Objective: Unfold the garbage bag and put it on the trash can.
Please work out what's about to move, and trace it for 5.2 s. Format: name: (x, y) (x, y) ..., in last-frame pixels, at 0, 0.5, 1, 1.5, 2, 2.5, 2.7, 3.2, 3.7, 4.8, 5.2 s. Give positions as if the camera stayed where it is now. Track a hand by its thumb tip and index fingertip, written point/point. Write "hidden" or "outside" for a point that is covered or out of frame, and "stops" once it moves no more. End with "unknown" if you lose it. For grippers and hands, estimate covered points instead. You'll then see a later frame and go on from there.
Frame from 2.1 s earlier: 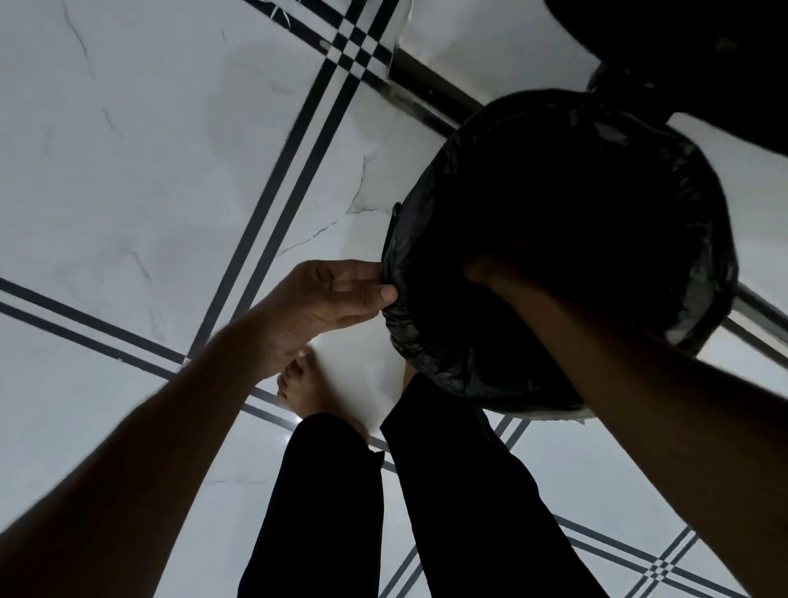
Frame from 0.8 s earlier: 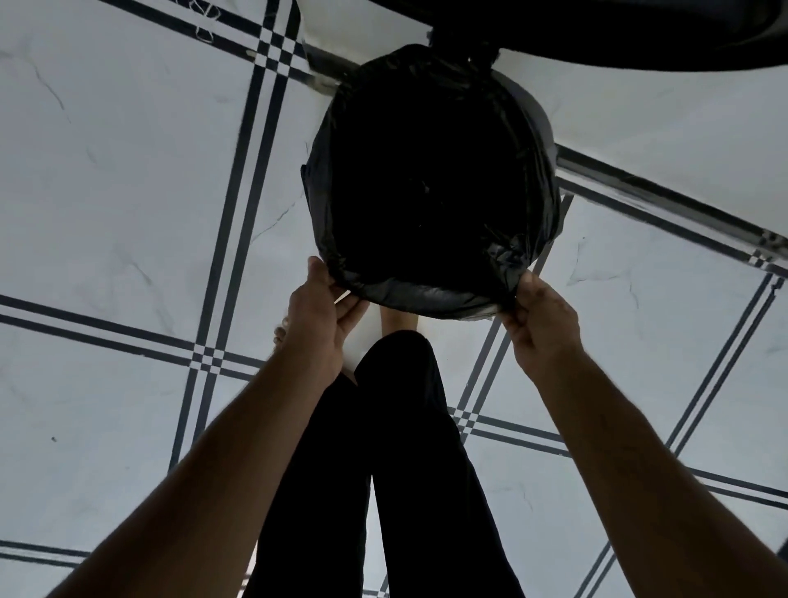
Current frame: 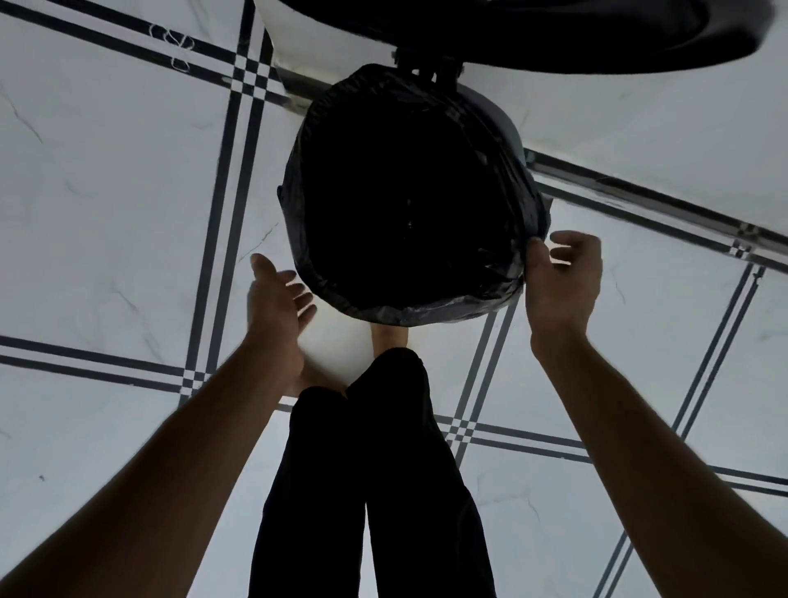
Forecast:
left hand: (265, 259)/(305, 271) (374, 158)/(351, 105) (382, 126)/(374, 86) (334, 77)/(352, 93) (268, 273)/(270, 283) (297, 105)/(322, 126) (302, 153)/(311, 150) (282, 153)/(297, 155) (307, 150)/(314, 169) (329, 53)/(338, 114) (263, 125)/(260, 125)
right hand: (537, 240)/(550, 237) (559, 176)/(551, 174) (490, 147)/(483, 141) (507, 98)/(516, 94) (517, 78)/(489, 114) (512, 82)/(507, 119) (521, 84)/(507, 135) (572, 156)/(568, 153) (518, 143)/(522, 161) (478, 72)/(492, 108) (554, 127)/(542, 141)

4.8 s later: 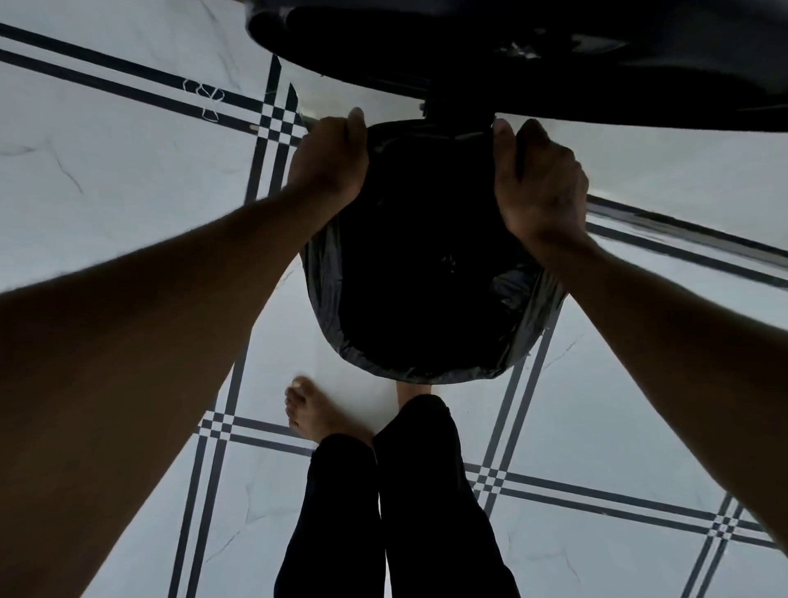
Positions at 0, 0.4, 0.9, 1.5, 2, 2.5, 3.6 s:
left hand: (351, 107)/(360, 166) (282, 184)/(280, 182) (284, 259)/(320, 264) (295, 295)/(330, 296) (282, 293)/(332, 293) (263, 287)/(327, 298) (260, 321)/(339, 324)
right hand: (508, 120)/(522, 153) (593, 175)/(579, 186) (575, 262)/(577, 279) (534, 336)/(535, 328) (545, 320)/(526, 320) (535, 312)/(535, 323) (540, 354)/(493, 340)

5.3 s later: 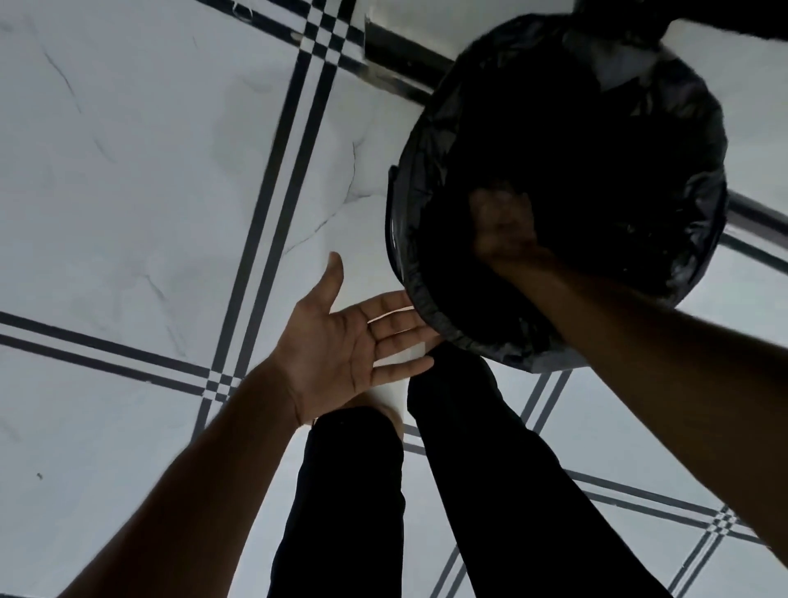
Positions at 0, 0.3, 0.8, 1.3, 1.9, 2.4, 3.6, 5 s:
left hand: (340, 256)/(420, 298) (331, 230)/(415, 288) (358, 235)/(405, 269) (340, 235)/(405, 271) (343, 241)/(409, 274) (363, 268)/(421, 288) (416, 289)/(438, 300) (433, 221)/(426, 226)
right hand: (462, 216)/(469, 195) (463, 249)/(482, 221) (475, 266)/(481, 259) (473, 249)/(449, 237) (463, 232)/(486, 224) (515, 257)/(516, 263) (659, 346)/(577, 330) (664, 296)/(664, 285)

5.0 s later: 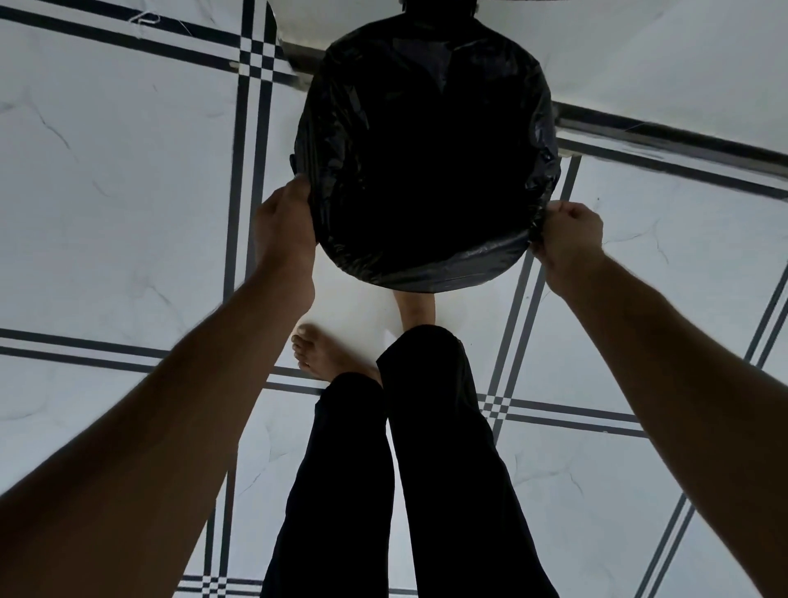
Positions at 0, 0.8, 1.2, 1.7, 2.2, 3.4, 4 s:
left hand: (316, 188)/(317, 193) (271, 172)/(316, 184) (264, 180)/(314, 196) (282, 212)/(333, 232) (272, 215)/(333, 232) (273, 169)/(319, 185) (272, 204)/(288, 196)
right hand: (546, 220)/(541, 210) (576, 209)/(534, 213) (566, 225)/(529, 230) (548, 238)/(494, 243) (556, 233)/(520, 244) (556, 196)/(520, 204) (564, 238)/(580, 215)

